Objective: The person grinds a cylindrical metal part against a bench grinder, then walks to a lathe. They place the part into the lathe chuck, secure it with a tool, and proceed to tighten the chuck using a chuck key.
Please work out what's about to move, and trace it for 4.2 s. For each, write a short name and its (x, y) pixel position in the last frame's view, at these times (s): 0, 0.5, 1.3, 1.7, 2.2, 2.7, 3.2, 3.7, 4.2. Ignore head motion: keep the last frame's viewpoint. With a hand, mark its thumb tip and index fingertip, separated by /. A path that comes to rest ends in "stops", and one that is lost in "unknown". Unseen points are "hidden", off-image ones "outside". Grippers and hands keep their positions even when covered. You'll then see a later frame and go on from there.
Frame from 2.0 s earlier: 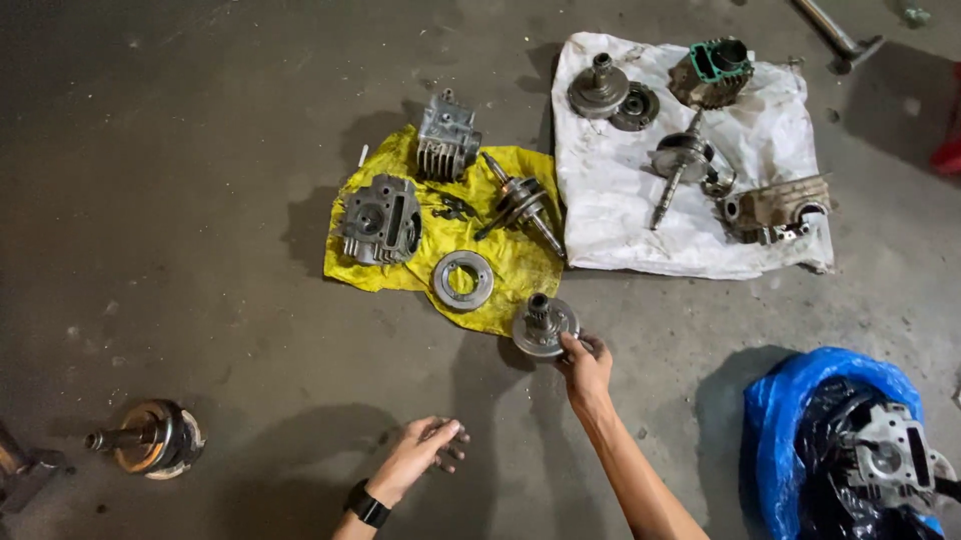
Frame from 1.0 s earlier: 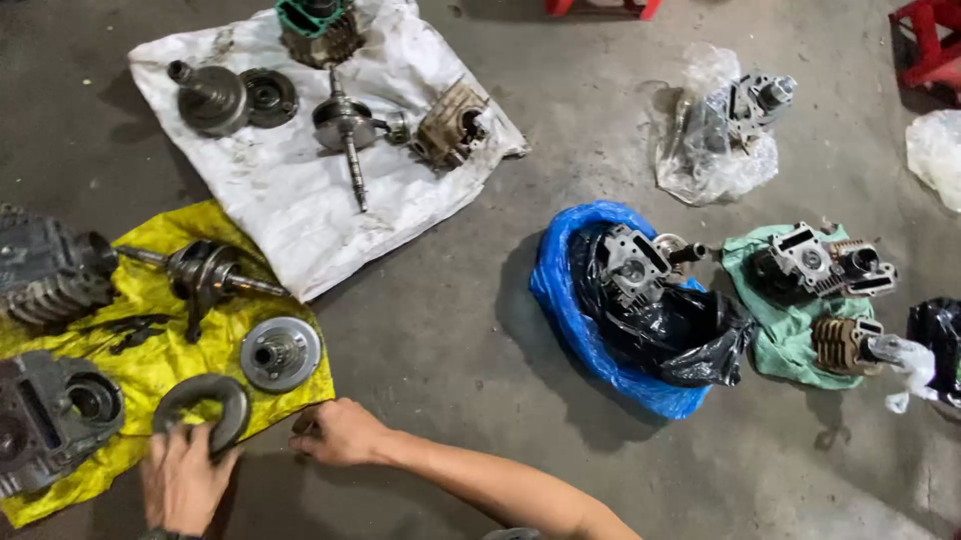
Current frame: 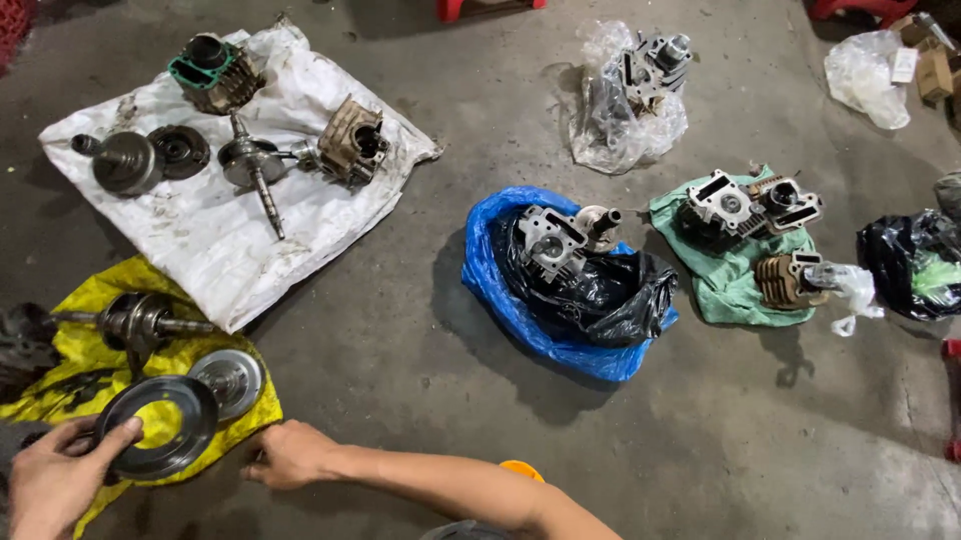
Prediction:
ring-shaped metal cover: (156, 426) (157, 430) (221, 395) (231, 398) (236, 405) (236, 405) (236, 405) (236, 405) hidden
left hand: (131, 425)/(97, 427) (126, 436)/(103, 434) (197, 399)/(182, 411) (188, 399)/(171, 410) (156, 416)/(125, 410) outside outside outside outside
right hand: (244, 477)/(243, 464) (264, 487)/(263, 475) (268, 485)/(272, 477) (279, 486)/(281, 479) (288, 477)/(287, 471) outside outside outside outside

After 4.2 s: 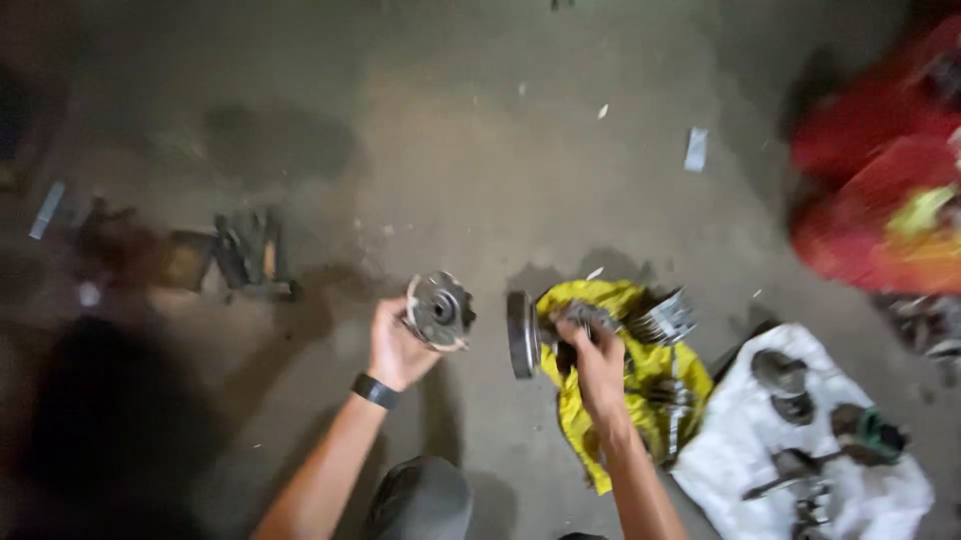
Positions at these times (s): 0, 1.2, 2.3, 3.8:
dark steel clutch drum with shaft: (529, 334) hidden outside hidden
round clutch shoe assembly: (438, 310) hidden outside hidden

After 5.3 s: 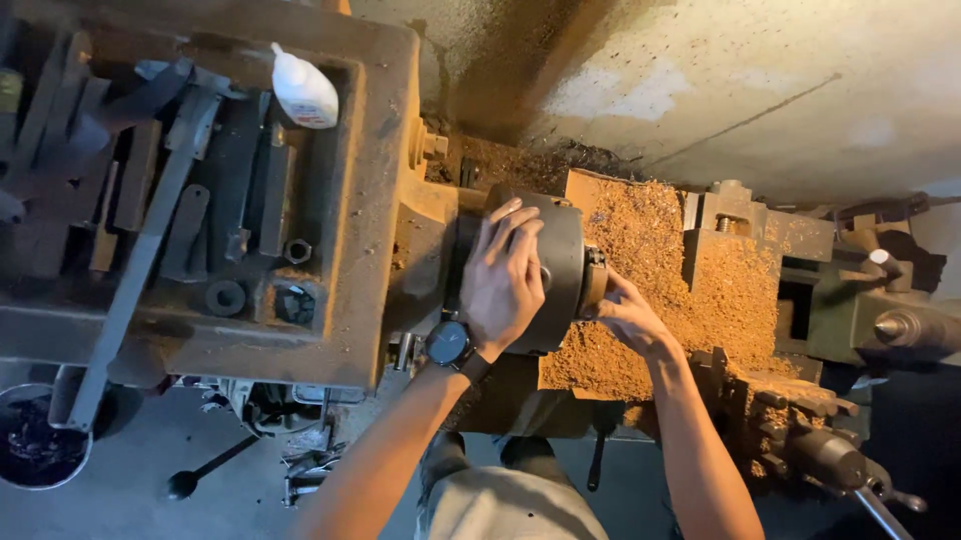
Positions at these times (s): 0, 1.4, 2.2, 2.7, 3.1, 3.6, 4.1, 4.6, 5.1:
lathe chuck: (536, 273) (527, 273) (528, 276) (527, 274) (527, 273) (530, 270) (535, 268) (533, 267) (560, 248)
left hand: (527, 247)/(537, 222) (503, 305)/(487, 293) (510, 305)/(497, 274) (509, 305)/(494, 276) (509, 301)/(493, 272) (511, 300)/(497, 270) (513, 300)/(498, 270) (510, 299)/(495, 270) (492, 292)/(466, 267)
right hand: (599, 309)/(579, 265) (595, 327)/(599, 257) (612, 324)/(606, 245) (606, 328)/(604, 239) (600, 314)/(592, 243) (598, 317)/(596, 240) (592, 313)/(597, 242) (635, 278)/(646, 226) (299, 269)/(307, 240)

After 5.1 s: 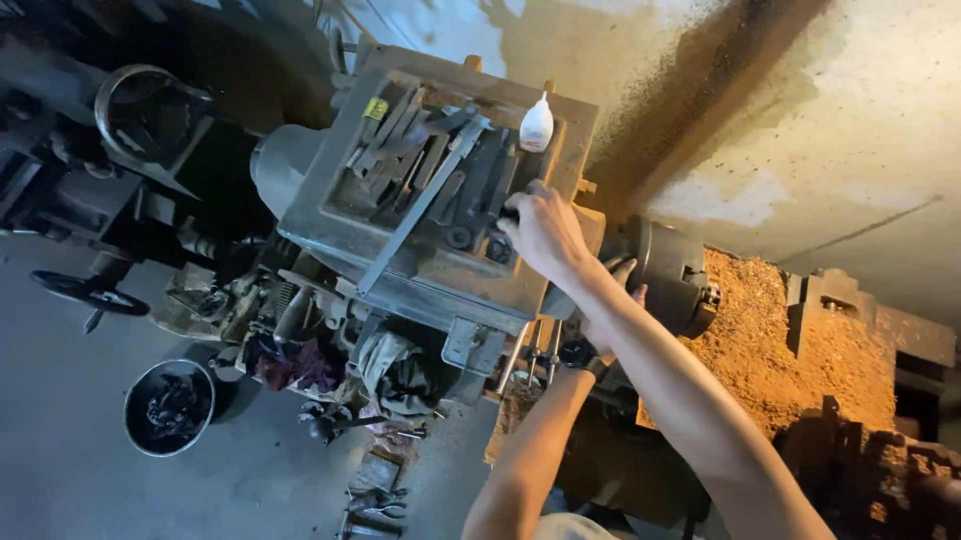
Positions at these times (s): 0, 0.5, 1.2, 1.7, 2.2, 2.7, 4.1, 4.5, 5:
lathe chuck: (668, 278) (661, 287) (617, 292) stops
hex nut: (509, 214) hidden hidden hidden (691, 314) stops
thick metal washer: (459, 237) (589, 285) (755, 348) (686, 309) hidden hidden hidden hidden hidden
left hand: (612, 291)/(596, 265) (633, 287)/(622, 262) (692, 295)/(692, 269) (732, 281)/(727, 254) (729, 276)/(730, 253) (728, 277)/(727, 254) (720, 276)/(725, 255) stops
right hand: (502, 223)/(509, 207) (459, 249)/(455, 236) (758, 338)/(756, 332) (692, 319)/(692, 305) (696, 313)/(692, 307) (691, 312)/(684, 310) (693, 309)/(688, 316) stops

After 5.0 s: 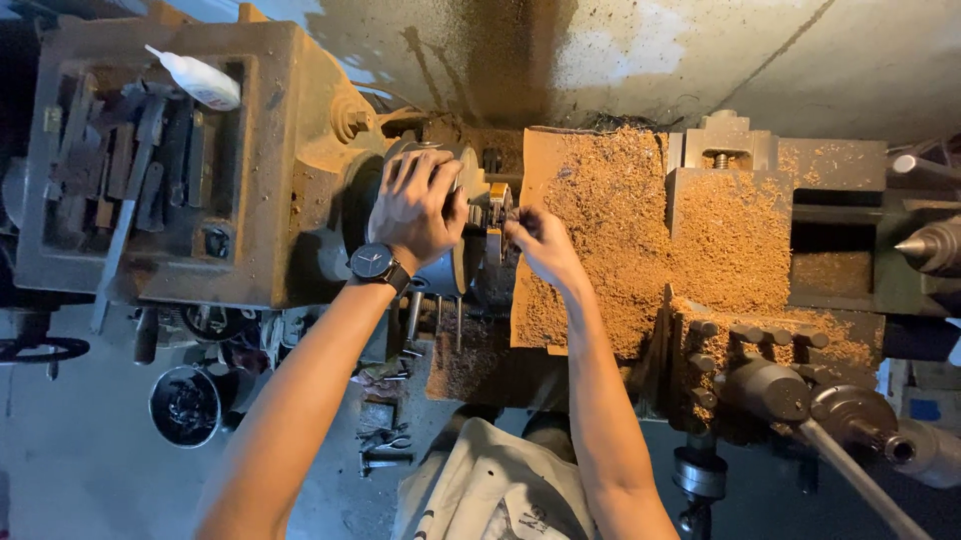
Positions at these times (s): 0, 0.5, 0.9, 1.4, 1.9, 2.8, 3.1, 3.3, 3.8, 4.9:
lathe chuck: (432, 219) (434, 219) (433, 216) (429, 212) (429, 212) (418, 210) (418, 211) (418, 208) (421, 209) (412, 211)
metal wrench: hidden hidden hidden hidden (450, 325) (508, 243) (506, 248) (509, 249) (503, 251) hidden
left hand: (459, 192)/(457, 167) (457, 191)/(455, 166) (456, 190)/(453, 164) (481, 326)/(473, 320) (459, 355)/(460, 358) (505, 266)/(508, 179) (503, 262)/(503, 178) (504, 263)/(504, 177) (504, 263)/(505, 175) (491, 253)/(503, 185)
right hand: (507, 222)/(511, 230) (508, 220)/(510, 226) (510, 217)/(515, 229) (467, 361)/(469, 354) (473, 382)/(478, 377) (526, 260)/(518, 261) (515, 258)/(506, 274) (521, 261)/(509, 270) (513, 262)/(512, 281) (458, 322)/(462, 305)

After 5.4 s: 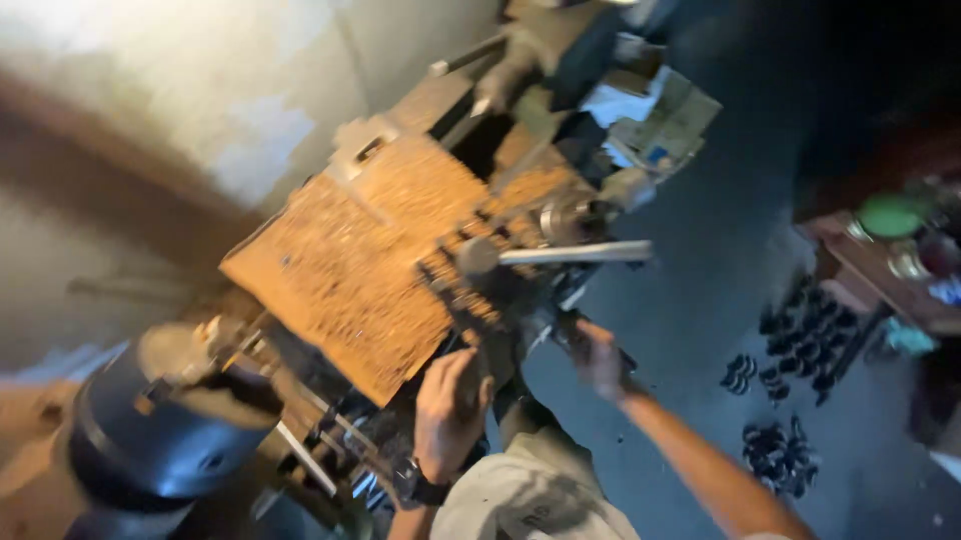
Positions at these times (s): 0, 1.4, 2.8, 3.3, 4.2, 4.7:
short metal cylinder: hidden (525, 395) (394, 418) (393, 409) hidden hidden
left hand: (483, 381)/(465, 352) (384, 446)/(373, 440) outside (310, 454)/(292, 451) (573, 371)/(577, 350) (542, 383)/(539, 361)
right hand: (564, 344)/(555, 331) (540, 419)/(518, 389) (401, 449)/(383, 424) (397, 440)/(381, 414) (635, 276)/(618, 252) (580, 262)/(579, 260)

